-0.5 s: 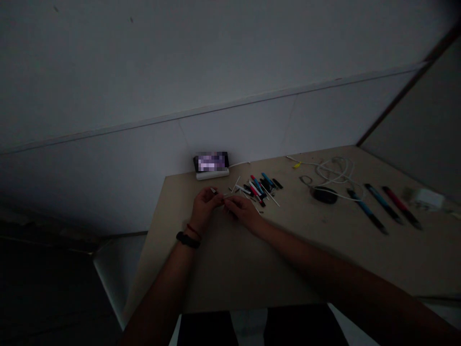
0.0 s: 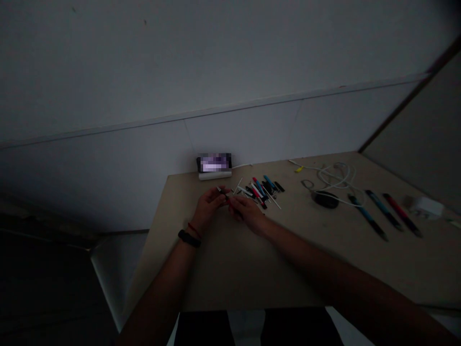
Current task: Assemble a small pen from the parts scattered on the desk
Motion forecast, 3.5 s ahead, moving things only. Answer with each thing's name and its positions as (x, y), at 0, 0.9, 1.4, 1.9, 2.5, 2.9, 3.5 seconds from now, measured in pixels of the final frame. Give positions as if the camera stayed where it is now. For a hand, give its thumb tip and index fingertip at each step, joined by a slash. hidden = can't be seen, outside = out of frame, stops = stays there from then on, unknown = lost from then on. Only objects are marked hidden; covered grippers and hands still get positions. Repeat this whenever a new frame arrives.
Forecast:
red pen with black grip: (229, 202) (230, 209) (232, 212) (234, 204) (239, 188) (274, 162) (279, 167)
left hand: (225, 196)/(224, 189) (225, 201)/(227, 197) (223, 193)/(224, 198) (221, 190)/(225, 191) stops
right hand: (229, 199)/(229, 208) (232, 207)/(232, 217) (227, 204)/(229, 211) (244, 187)/(235, 202) (250, 181)/(240, 186) (277, 156)/(275, 160) (271, 164)/(277, 165)

